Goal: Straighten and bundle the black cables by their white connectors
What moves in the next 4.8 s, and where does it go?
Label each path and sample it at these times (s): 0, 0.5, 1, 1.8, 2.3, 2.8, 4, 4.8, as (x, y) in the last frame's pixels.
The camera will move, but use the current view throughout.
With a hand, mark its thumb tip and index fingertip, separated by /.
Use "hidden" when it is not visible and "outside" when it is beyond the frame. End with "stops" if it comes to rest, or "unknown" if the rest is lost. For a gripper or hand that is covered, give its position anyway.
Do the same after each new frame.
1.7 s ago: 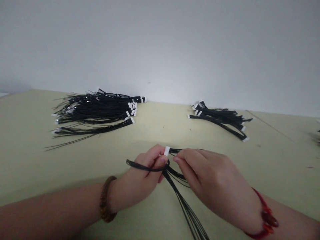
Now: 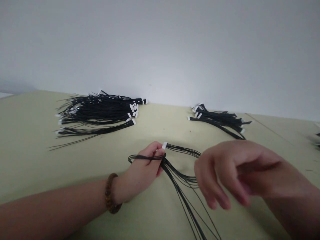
right hand: (224, 183)/(241, 201) (206, 175)/(206, 186) (209, 131)/(206, 134) (180, 157)/(182, 161) (178, 156)/(178, 157) unknown

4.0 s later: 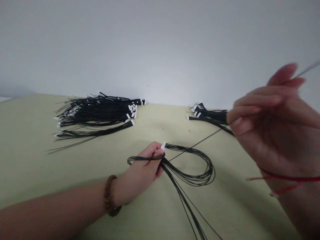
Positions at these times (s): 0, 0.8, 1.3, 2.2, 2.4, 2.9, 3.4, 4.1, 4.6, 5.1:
right hand: (254, 93)/(257, 93) (181, 159)/(183, 161) (182, 160)/(185, 162) (181, 179)/(188, 196) (171, 168)/(174, 180) (215, 146)/(210, 153) (186, 150)/(189, 158) (180, 157)/(182, 162) (195, 169)/(199, 176) (175, 171)/(179, 183)

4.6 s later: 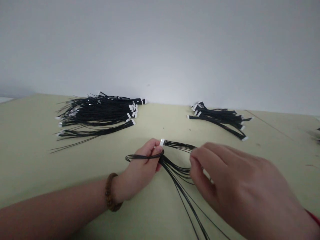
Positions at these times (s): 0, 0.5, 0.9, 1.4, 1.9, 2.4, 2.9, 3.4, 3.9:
left hand: (165, 146)/(163, 156) (165, 151)/(163, 162) (165, 146)/(163, 157) (165, 147)/(163, 158) (166, 148)/(165, 159) (165, 149)/(163, 160) (166, 152)/(165, 163) (164, 147)/(161, 159) (165, 149)/(162, 161)
right hand: (194, 166)/(198, 173) (174, 168)/(178, 181) (207, 160)/(205, 168) (186, 159)/(189, 164) (181, 159)/(183, 163) (183, 161)/(185, 169) (181, 161)/(183, 170) (189, 180)/(190, 194) (173, 169)/(179, 181)

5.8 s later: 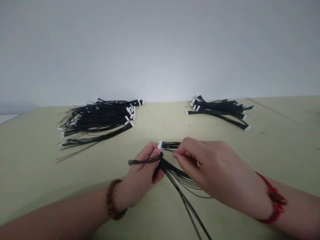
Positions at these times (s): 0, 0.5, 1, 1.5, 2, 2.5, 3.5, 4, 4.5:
black wire harness with white connectors: (166, 164) (165, 165) (164, 160) (164, 161) (163, 158) (165, 162) (165, 158) (170, 155) (176, 170)
right hand: (180, 154)/(184, 159) (179, 154)/(184, 161) (192, 159)/(192, 163) (173, 166)/(178, 179) (190, 154)/(179, 156) (181, 152)/(183, 156) (179, 158)/(184, 164) (187, 152)/(188, 154) (178, 173)/(179, 183)

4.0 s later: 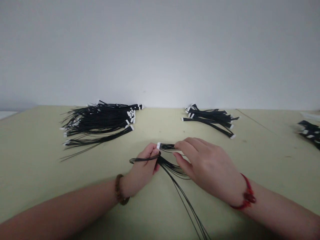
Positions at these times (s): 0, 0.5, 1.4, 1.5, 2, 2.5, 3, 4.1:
black wire harness with white connectors: (165, 157) (169, 169) (167, 169) (168, 168) (170, 171) (167, 172) (166, 171) (169, 174)
left hand: (161, 149)/(161, 157) (163, 153)/(162, 162) (165, 156)/(163, 165) (165, 155)/(164, 165) (164, 160)/(165, 171) (161, 161)/(163, 171) (162, 160)/(164, 169) (164, 162)/(165, 173)
right hand: (178, 156)/(179, 157) (171, 172)/(171, 180) (183, 163)/(179, 168) (195, 153)/(185, 152) (208, 141)/(204, 140) (182, 163)/(186, 172) (181, 166)/(184, 176) (178, 166)/(182, 175)

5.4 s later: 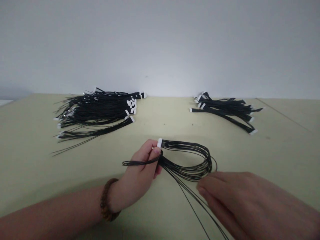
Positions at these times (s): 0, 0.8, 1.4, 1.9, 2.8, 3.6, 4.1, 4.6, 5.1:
black wire harness with white connectors: (166, 162) (169, 168) (168, 167) (170, 170) (171, 178) (172, 182) (167, 162) (169, 165) (170, 167)
left hand: (161, 149)/(162, 158) (166, 151)/(164, 164) (165, 151)/(164, 162) (166, 154)/(165, 166) (165, 159)/(168, 172) (169, 164)/(168, 179) (163, 147)/(162, 157) (166, 150)/(164, 162) (166, 151)/(163, 163)
right hand: (205, 188)/(214, 199) (183, 173)/(186, 187) (200, 180)/(200, 196) (243, 135)/(217, 142) (188, 174)/(194, 183) (187, 177)/(185, 184) (205, 190)/(211, 202) (191, 174)/(182, 177) (258, 105)/(255, 108)

